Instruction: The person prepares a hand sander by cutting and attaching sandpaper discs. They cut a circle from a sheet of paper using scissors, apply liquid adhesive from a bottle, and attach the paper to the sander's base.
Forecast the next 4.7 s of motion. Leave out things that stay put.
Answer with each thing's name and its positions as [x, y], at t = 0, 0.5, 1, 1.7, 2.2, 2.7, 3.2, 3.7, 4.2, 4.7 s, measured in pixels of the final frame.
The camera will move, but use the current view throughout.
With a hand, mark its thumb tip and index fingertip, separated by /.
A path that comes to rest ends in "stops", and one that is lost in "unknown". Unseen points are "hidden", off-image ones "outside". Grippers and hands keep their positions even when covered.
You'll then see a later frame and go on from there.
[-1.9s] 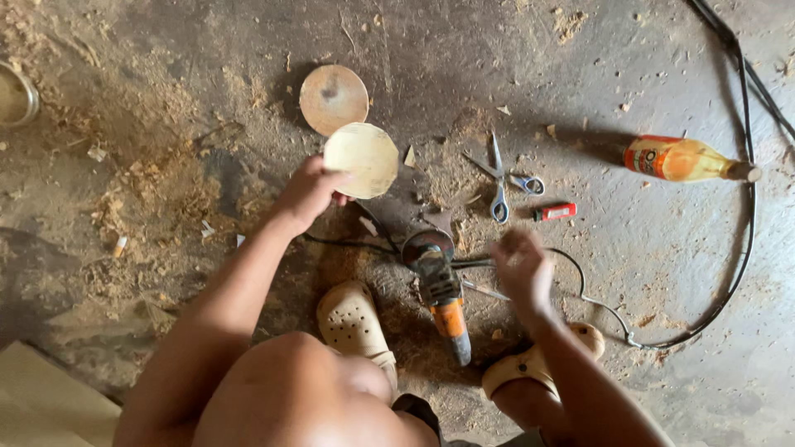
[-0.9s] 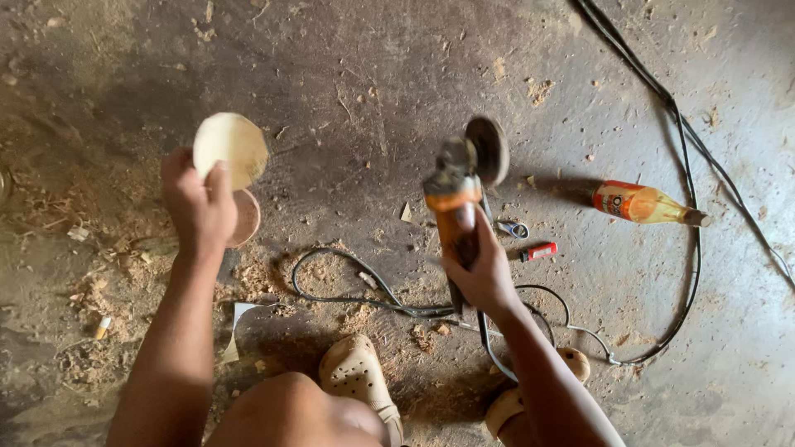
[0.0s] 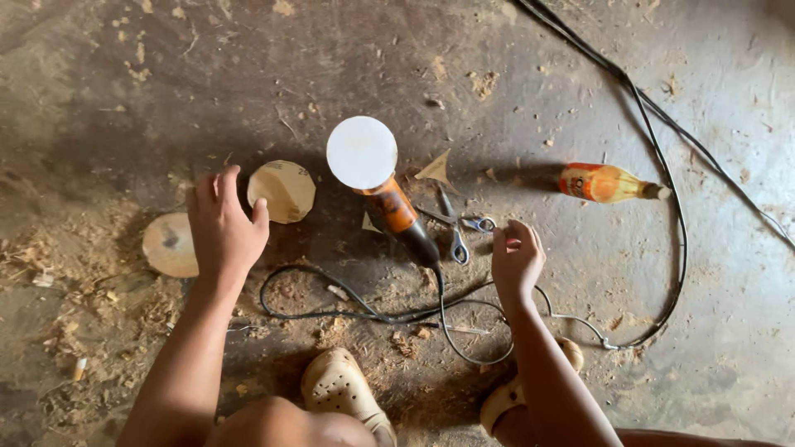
orange and black hand sander: [388, 202] [363, 187] [374, 204] [350, 226] stops
blue-handled scissors: [455, 223] [443, 230] [475, 222] [415, 235] [459, 159] [474, 167] [416, 162] [403, 154] [386, 168] [404, 184]
left hand: [257, 198]/[232, 175] [383, 185]/[332, 171] [385, 212]/[349, 193] [389, 245]/[392, 242] [366, 204]/[357, 149] [412, 331]/[454, 299] [409, 282]/[404, 233] [408, 279]/[398, 236] stops
right hand: [499, 229]/[509, 222] [446, 231]/[450, 218] [477, 199]/[472, 186] [402, 239]/[392, 234] [455, 145]/[452, 144] [472, 149]/[469, 146] [417, 151]/[417, 156] [408, 142]/[420, 134] [389, 153]/[391, 166] [405, 158]/[403, 155]

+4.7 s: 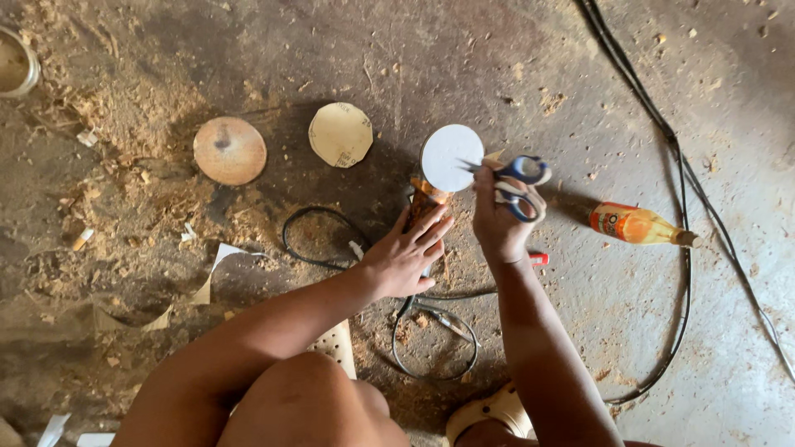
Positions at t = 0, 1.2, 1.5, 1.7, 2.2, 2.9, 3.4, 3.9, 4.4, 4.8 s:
blue-handled scissors: [502, 180] [504, 146] [488, 149] [474, 160] [497, 190] [517, 166] [512, 138] [469, 133] [512, 117] [509, 109]
right hand: [489, 164]/[487, 162] [490, 140]/[483, 139] [473, 142]/[466, 141] [459, 152]/[455, 155] [484, 178]/[476, 177] [506, 158]/[496, 162] [497, 128]/[487, 128] [456, 131]/[450, 140] [496, 110]/[484, 124] [496, 101]/[490, 111]

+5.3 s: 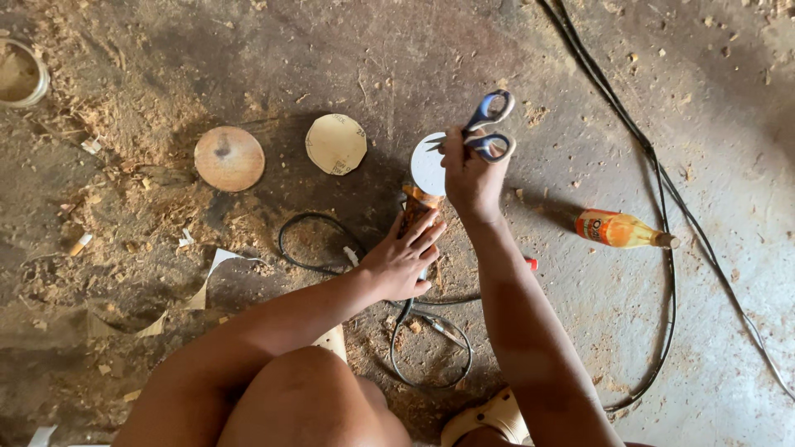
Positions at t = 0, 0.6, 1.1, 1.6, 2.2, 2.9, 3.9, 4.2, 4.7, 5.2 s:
blue-handled scissors: [470, 135] [491, 157] [484, 189] [483, 175] [470, 161] [508, 132] [508, 167] [506, 174] [497, 154] [518, 141]
right hand: [453, 132]/[449, 140] [475, 147]/[466, 156] [471, 177]/[461, 186] [469, 172]/[464, 183] [455, 157]/[449, 170] [492, 125]/[483, 133] [493, 160]/[484, 165] [492, 165]/[489, 165] [484, 151]/[477, 162] [504, 130]/[493, 138]

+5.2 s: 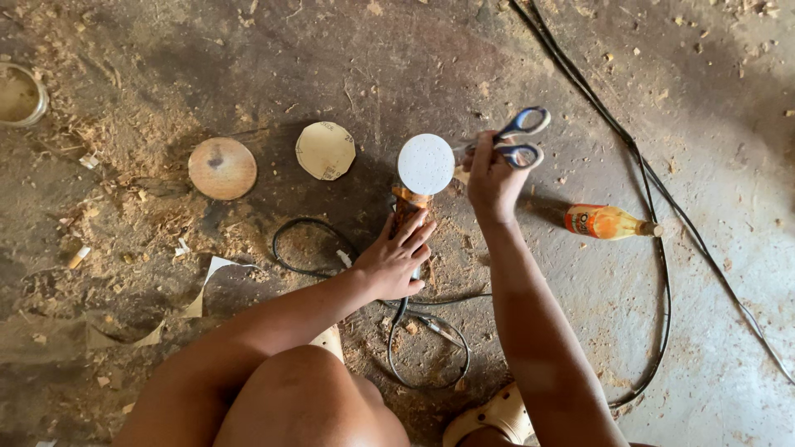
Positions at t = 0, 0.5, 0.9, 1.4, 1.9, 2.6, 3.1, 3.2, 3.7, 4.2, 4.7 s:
blue-handled scissors: [499, 143] [485, 132] [496, 223] [481, 245] stops
glass adhesive bottle with orange label: [606, 222] [606, 222] [606, 222] [562, 212] [416, 255] [464, 181] [458, 159] [458, 160] [451, 159] [450, 162] [459, 158]
small dark bottle cap: [655, 230] [655, 230] [655, 230] [581, 201] [379, 270] [335, 170] [347, 186] stops
left hand: [419, 282]/[419, 245] [417, 282]/[417, 246] [422, 286]/[429, 242] [412, 284]/[417, 237] [382, 231]/[360, 225] [343, 155]/[333, 153] [361, 170]/[352, 172] [360, 172]/[351, 172] [360, 169]/[352, 167] stops
right hand: [486, 135]/[477, 143] [467, 126]/[461, 137] [498, 222]/[501, 234] [531, 211]/[554, 189] [411, 265]/[416, 221] [477, 198]/[481, 160] [484, 164]/[481, 130] [486, 158]/[483, 128] [482, 153]/[478, 128] [479, 162]/[474, 130] [483, 178]/[482, 132]

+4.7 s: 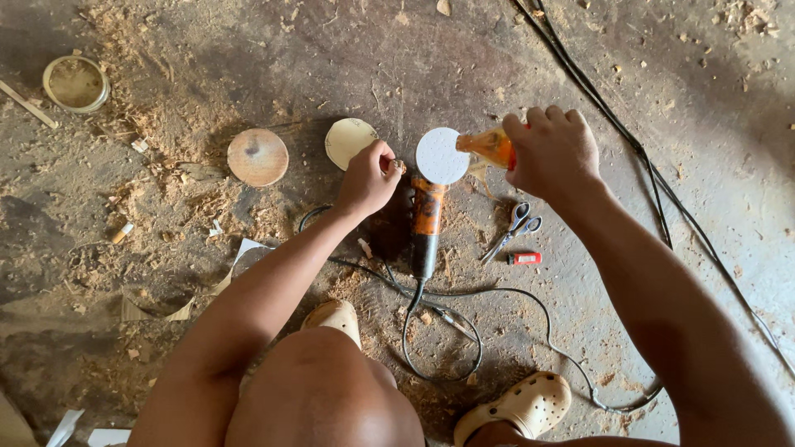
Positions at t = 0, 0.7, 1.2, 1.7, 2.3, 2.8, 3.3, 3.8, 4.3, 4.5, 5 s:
round sandpaper disc: [349, 142] [349, 142] [349, 142] [349, 142] [349, 142] [349, 142] [354, 154] [374, 215] [467, 222] [493, 190] [443, 183]
orange and black hand sander: [429, 201] [429, 201] [429, 201] [429, 201] [429, 201] [429, 201] [429, 201] [429, 201] [429, 201] [427, 221] [427, 229]
glass adhesive bottle with orange label: [498, 147] [500, 160] [493, 170] [496, 169] [495, 162] [517, 220] [621, 245] [613, 252] stops
small dark bottle cap: [396, 166] [399, 157] [461, 132] [465, 134] [470, 126] [487, 203] [666, 249] [658, 256] stops
left hand: [397, 163]/[390, 162] [398, 154]/[391, 153] [454, 137]/[454, 127] [457, 139]/[453, 133] [455, 142]/[457, 130] [394, 144]/[391, 124] [342, 172]/[345, 124] [353, 201]/[357, 195] [379, 222]/[384, 224] [415, 234]/[406, 224] [441, 253]/[409, 215]
right hand: [514, 172]/[514, 129] [505, 189]/[513, 150] [481, 194]/[499, 153] [484, 193]/[503, 151] [481, 190]/[502, 152] [508, 260]/[526, 224] [598, 246]/[630, 244] [452, 253]/[452, 249] [495, 221]/[493, 227] [515, 202]/[515, 210] [448, 201]/[450, 196]

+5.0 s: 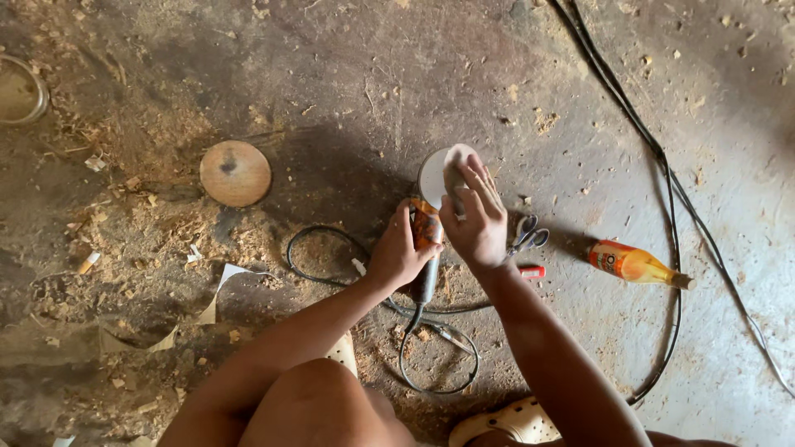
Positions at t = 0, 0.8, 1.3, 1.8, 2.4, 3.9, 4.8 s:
round sandpaper disc: [451, 178] [451, 169] [424, 197] [464, 186] [447, 202] [444, 180] [454, 204]
left hand: [442, 244]/[409, 198] [428, 252]/[400, 210] [437, 247]/[408, 203] [424, 251]/[393, 211] [430, 239]/[406, 193] [430, 241]/[424, 216] [426, 229]/[401, 189]
right hand: [454, 194]/[457, 189] [408, 218]/[443, 162] [381, 259]/[412, 196] [405, 239]/[445, 180] [391, 256]/[425, 195] [384, 231]/[422, 168] [390, 239]/[429, 181]

